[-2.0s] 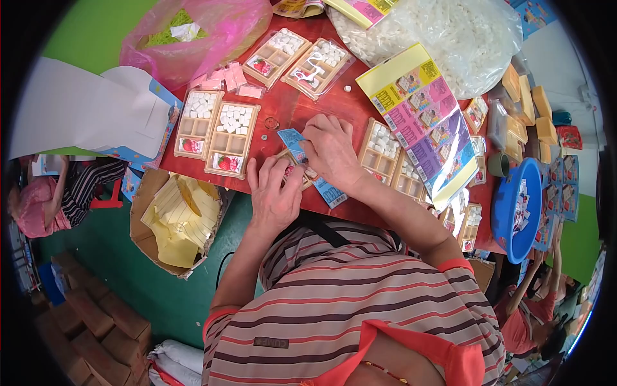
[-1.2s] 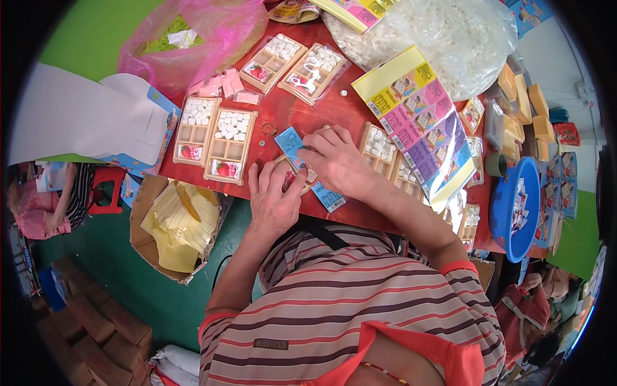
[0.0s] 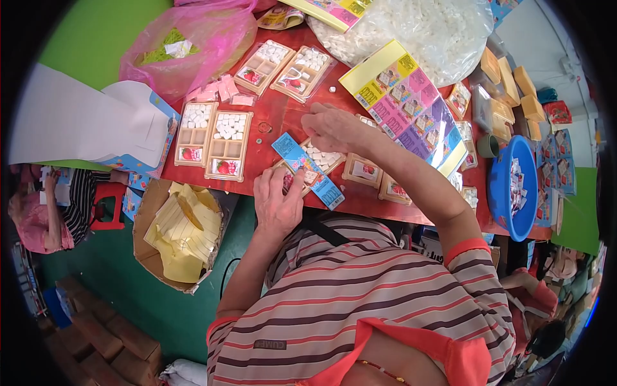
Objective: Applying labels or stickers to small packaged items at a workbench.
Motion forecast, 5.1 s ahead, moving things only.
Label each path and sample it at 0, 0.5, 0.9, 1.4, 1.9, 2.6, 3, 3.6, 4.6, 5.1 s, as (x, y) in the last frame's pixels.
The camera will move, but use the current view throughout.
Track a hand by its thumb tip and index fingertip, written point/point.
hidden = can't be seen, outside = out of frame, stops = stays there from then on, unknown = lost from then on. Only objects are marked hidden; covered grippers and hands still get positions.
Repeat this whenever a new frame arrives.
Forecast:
tan candy tray: (310, 166) (311, 162) (313, 166) (312, 162) (308, 159) (301, 175) (277, 161) (288, 189) (279, 193) (281, 194)
blue label strip: (308, 171) (309, 170) (311, 172) (311, 170) (310, 170) (313, 186) (299, 172) (298, 211) (289, 210) (293, 209)
left hand: (296, 192)/(300, 172) (296, 191)/(302, 172) (298, 192)/(302, 172) (297, 191)/(301, 170) (295, 174)/(287, 149) (285, 168)/(289, 169) (256, 167)/(260, 152) (272, 178)/(286, 182) (314, 183)/(307, 171) (301, 171)/(288, 140)
right hand: (317, 138)/(315, 132) (321, 135)/(316, 127) (322, 140)/(321, 134) (320, 138)/(307, 132) (316, 144)/(294, 128) (294, 154)/(269, 142) (332, 162)/(332, 159) (307, 191)/(308, 184) (295, 197)/(299, 189) (297, 195)/(302, 173)

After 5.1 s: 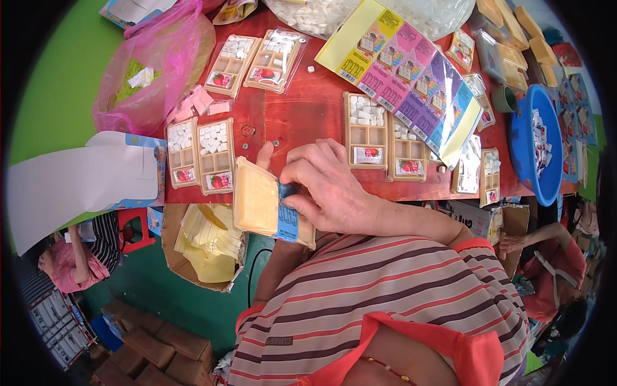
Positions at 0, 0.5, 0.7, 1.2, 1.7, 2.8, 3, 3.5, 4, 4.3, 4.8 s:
tan candy tray: (272, 205) (280, 187) (278, 186) (273, 186) (271, 180) (294, 144) (304, 138) (410, 59) (470, 51) (464, 49) (461, 46)
blue label strip: (287, 218) (287, 200) (285, 200) (278, 197) (275, 189) (297, 152) (309, 149) (406, 70) (467, 54) (461, 52) (459, 48)
left hand: (286, 178)/(269, 142) (265, 173)/(268, 139) (259, 171)/(273, 138) (281, 164)/(292, 135) (280, 166)/(295, 138) (280, 160)/(284, 153) (289, 157)/(292, 148) (297, 151)/(292, 123) (306, 165)/(304, 143) (264, 163)/(249, 144) (261, 160)/(243, 137)
right hand: (290, 200)/(287, 179) (292, 189)/(293, 173) (291, 185)/(298, 175) (288, 181)/(300, 178) (290, 182)/(297, 174) (305, 153)/(295, 137) (311, 150)/(301, 133) (424, 75)/(421, 57) (474, 52)/(475, 51) (468, 47)/(474, 38) (432, 62)/(436, 40)

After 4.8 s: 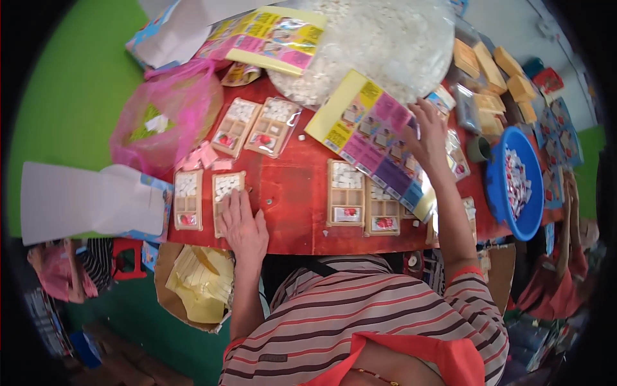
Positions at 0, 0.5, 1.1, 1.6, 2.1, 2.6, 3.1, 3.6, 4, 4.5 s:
tan candy tray: (228, 201) (242, 201) stops
yellow label strip: (352, 117) (352, 117) (352, 117) (346, 122) (356, 119) (468, 89) (317, 189) (301, 201) (289, 211) (294, 178)
left hand: (258, 213)/(244, 191) (310, 173)/(306, 156) (319, 147)/(328, 148) (333, 158)/(343, 156) (325, 154)/(336, 152) (317, 147)/(321, 139) (318, 187)/(312, 160) (295, 195)/(300, 176) (281, 204)/(278, 178) (259, 229)/(238, 207)
right hand: (409, 127)/(414, 105) (397, 132)/(403, 112) (367, 145)/(370, 128) (345, 164)/(350, 160) (373, 136)/(367, 137) (487, 106)/(479, 94) (321, 176)/(310, 177) (297, 187)/(292, 172) (288, 201)/(285, 193) (300, 166)/(295, 165)

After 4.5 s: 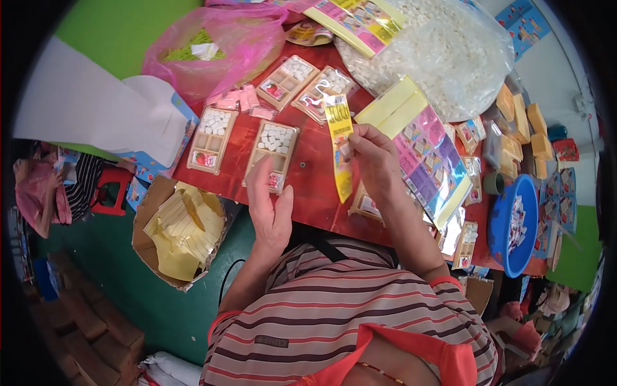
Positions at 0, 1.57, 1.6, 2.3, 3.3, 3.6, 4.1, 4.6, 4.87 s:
yellow label strip: (340, 148) (315, 147) (310, 148) (266, 154) (269, 156) (272, 160) (273, 161) (281, 152) (277, 159)
left hand: (289, 190)/(273, 159) (283, 183)/(268, 163) (282, 183)/(268, 164) (278, 186)/(272, 170) stops
right hand: (351, 138)/(346, 136) (325, 145)/(321, 147) (320, 145)/(317, 147) (269, 147)/(271, 149) (274, 150)/(280, 155) (277, 150)/(280, 153) (279, 154)/(280, 152) (282, 146)/(281, 147) (277, 152)/(277, 152)

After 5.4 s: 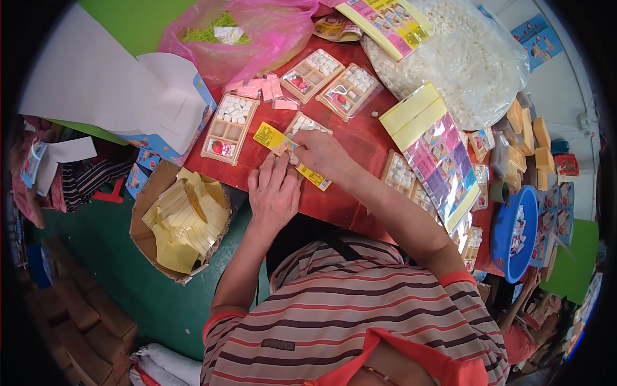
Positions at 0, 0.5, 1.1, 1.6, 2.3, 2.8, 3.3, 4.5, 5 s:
tan candy tray: (297, 147) (294, 147) (294, 148) (292, 154) (299, 151) (306, 172) (286, 165) (304, 209) (326, 175)
yellow label strip: (291, 155) (291, 154) (292, 154) (292, 161) (295, 164) (317, 186) (308, 178) (327, 217) (340, 184)
left hand: (297, 180)/(292, 168) (296, 181)/(292, 168) (301, 179)/(299, 158) (298, 182)/(297, 165) (296, 182)/(294, 163) (295, 177)/(297, 161) (279, 178)/(277, 153) (311, 194)/(319, 199) (328, 198)/(335, 175)
right hand: (298, 148)/(298, 147) (313, 147)/(312, 139) (314, 132)/(317, 126) (309, 128)/(317, 130) (308, 138)/(303, 128) (307, 146)/(299, 134) (343, 170)/(341, 166) (329, 199)/(333, 191) (344, 200)/(343, 173)

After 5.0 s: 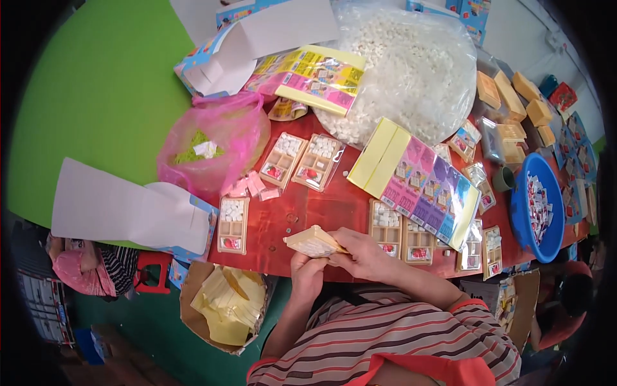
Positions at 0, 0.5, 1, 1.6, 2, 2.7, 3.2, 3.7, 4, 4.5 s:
tan candy tray: (314, 242) (426, 176) (466, 131) stops
yellow label strip: (330, 245) (411, 191) (463, 134) stops
tan candy tray: (232, 225) (232, 225) (232, 225) (239, 227) (303, 233) (308, 231) stops
left hand: (323, 260)/(324, 240) (361, 237)/(364, 217) (323, 246)/(320, 230) (257, 235)/(239, 217) (319, 253)/(307, 227) (360, 199)/(362, 194) (378, 190)/(380, 207) (380, 190)/(389, 195) (382, 196)/(393, 196) (384, 196)/(393, 193)
right hand: (332, 259)/(323, 238) (425, 195)/(431, 166) (477, 131)/(476, 127) (461, 151)/(466, 133) (430, 175)/(431, 154) (412, 218)/(407, 199) (401, 202)/(401, 190) (397, 207)/(403, 200) (399, 206)/(404, 198) (401, 203)/(403, 199)

